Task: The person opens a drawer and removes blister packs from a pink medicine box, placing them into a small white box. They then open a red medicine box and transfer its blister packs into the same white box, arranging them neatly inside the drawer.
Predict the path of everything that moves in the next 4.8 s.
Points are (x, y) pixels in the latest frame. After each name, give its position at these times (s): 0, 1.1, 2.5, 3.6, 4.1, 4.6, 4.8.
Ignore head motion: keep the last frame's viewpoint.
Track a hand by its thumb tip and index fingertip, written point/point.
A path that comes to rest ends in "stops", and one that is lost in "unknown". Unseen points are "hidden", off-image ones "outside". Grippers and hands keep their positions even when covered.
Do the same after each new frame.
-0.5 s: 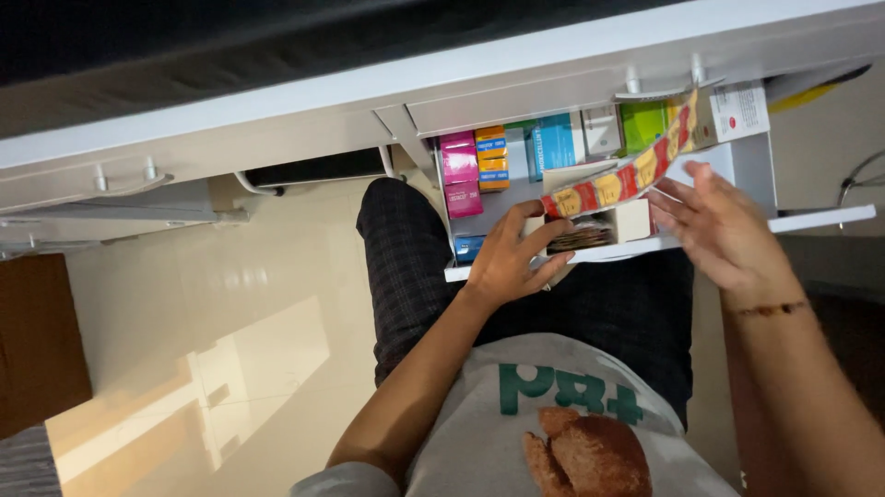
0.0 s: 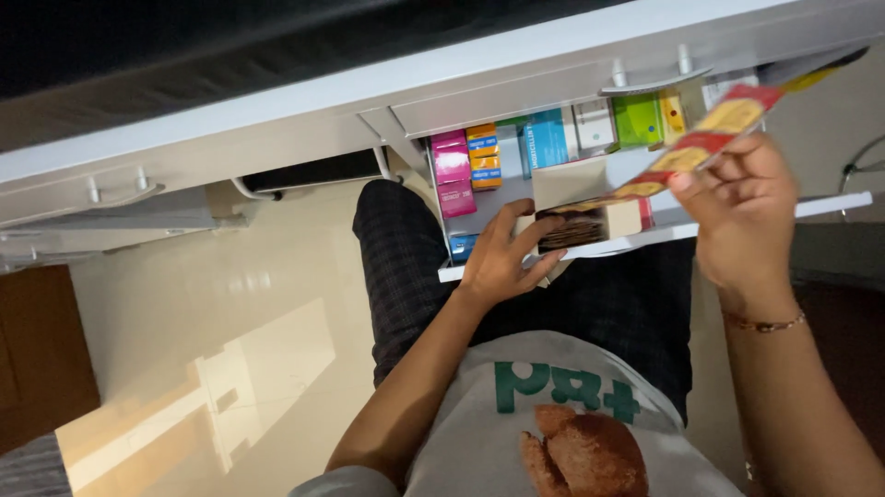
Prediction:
left hand: (561, 249)/(557, 217) (562, 250)/(542, 205) (562, 246)/(517, 211) (551, 235)/(548, 208) (548, 235)/(532, 200) stops
right hand: (676, 182)/(704, 152) (578, 214)/(572, 203) (598, 212)/(614, 207) (592, 204)/(594, 170) (584, 235)/(581, 219) (588, 225)/(587, 218) (586, 224)/(581, 220)

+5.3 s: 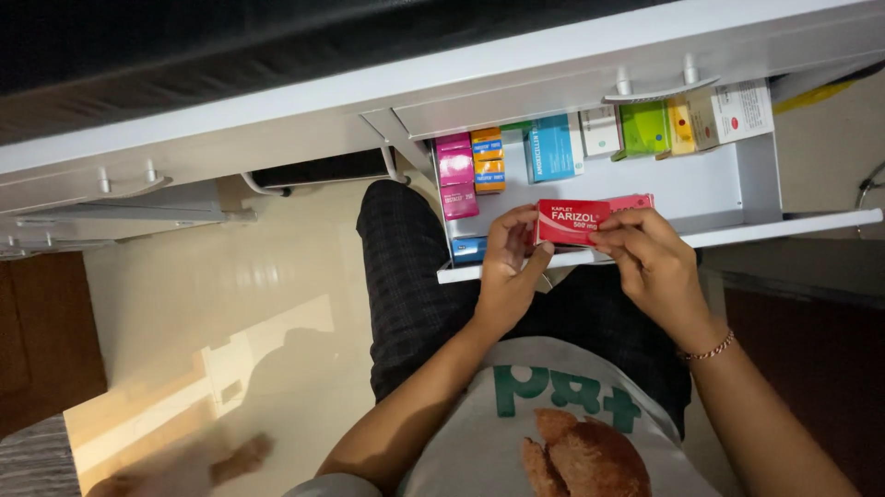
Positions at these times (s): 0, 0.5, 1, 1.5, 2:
red Farizol medicine box: (573, 224) (577, 223) (574, 222) (575, 224) (614, 203)
left hand: (557, 246)/(543, 216) (552, 246)/(542, 220) (555, 246)/(548, 223) (557, 244)/(552, 233) (530, 240)/(523, 220)
right hand: (602, 241)/(596, 243) (606, 240)/(600, 243) (600, 238)/(591, 242) (587, 253)/(591, 219) (659, 217)/(684, 173)

